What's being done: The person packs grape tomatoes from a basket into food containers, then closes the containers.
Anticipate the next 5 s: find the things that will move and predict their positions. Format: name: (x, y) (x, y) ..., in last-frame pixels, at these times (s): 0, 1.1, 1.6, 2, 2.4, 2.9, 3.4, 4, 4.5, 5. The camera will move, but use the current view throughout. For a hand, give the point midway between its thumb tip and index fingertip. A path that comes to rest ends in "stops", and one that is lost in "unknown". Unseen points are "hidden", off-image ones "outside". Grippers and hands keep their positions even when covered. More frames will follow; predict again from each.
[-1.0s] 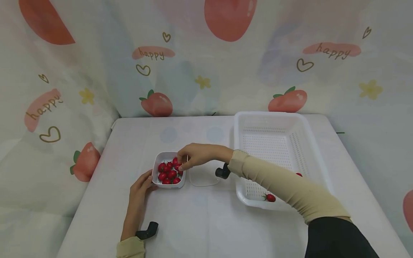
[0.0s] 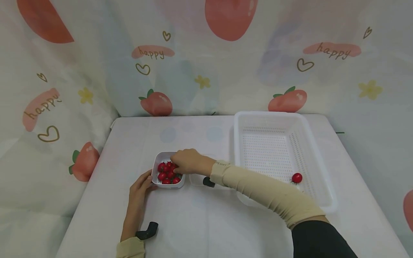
right hand: (183, 169) (184, 166) (203, 163) (219, 162) (243, 165) (269, 171) (277, 189) (277, 197) stops

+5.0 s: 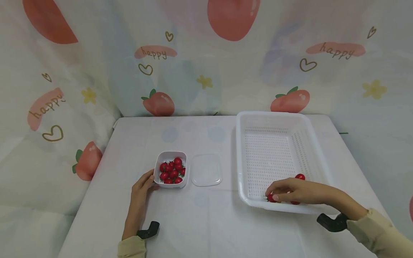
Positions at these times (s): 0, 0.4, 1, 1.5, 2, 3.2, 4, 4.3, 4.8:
red grape tomato: (272, 198) (274, 197) (270, 186) (253, 166) (223, 160) (180, 164) (174, 168) stops
right hand: (277, 197) (281, 197) (276, 186) (260, 167) (231, 161) (186, 163) (178, 169) stops

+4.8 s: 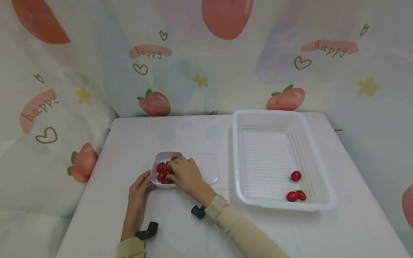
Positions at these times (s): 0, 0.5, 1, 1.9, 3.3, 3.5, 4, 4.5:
right hand: (176, 172) (179, 171) (189, 168) (221, 161) (276, 183) (282, 186) (291, 192) (294, 197)

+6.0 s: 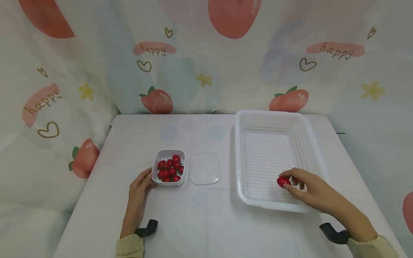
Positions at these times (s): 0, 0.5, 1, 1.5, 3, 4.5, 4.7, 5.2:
red grape tomato: (283, 182) (276, 177) (261, 172) (243, 170) (183, 167) (173, 168) (173, 169) (175, 172)
right hand: (288, 184) (282, 179) (266, 175) (249, 171) (188, 168) (179, 166) stops

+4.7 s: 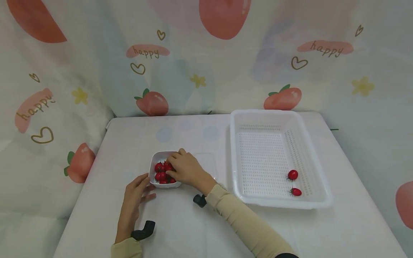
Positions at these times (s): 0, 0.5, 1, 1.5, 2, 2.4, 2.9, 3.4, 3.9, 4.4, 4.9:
right hand: (175, 167) (178, 167) (193, 169) (218, 174) (246, 175) (264, 177) (285, 173) (290, 174) (290, 174) (287, 180) (286, 178)

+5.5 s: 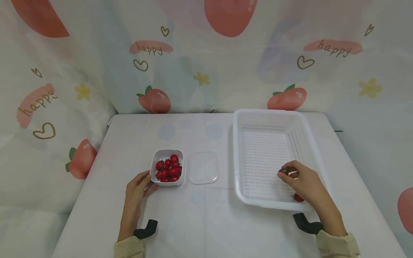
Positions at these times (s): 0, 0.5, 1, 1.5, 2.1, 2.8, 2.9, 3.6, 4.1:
red grape tomato: (284, 172) (271, 165) (250, 158) (227, 154) (202, 156) (174, 159) (171, 160) (169, 162) (168, 163)
right hand: (287, 172) (277, 162) (259, 156) (236, 153) (210, 154) (182, 157) (179, 157) (174, 164) (176, 161)

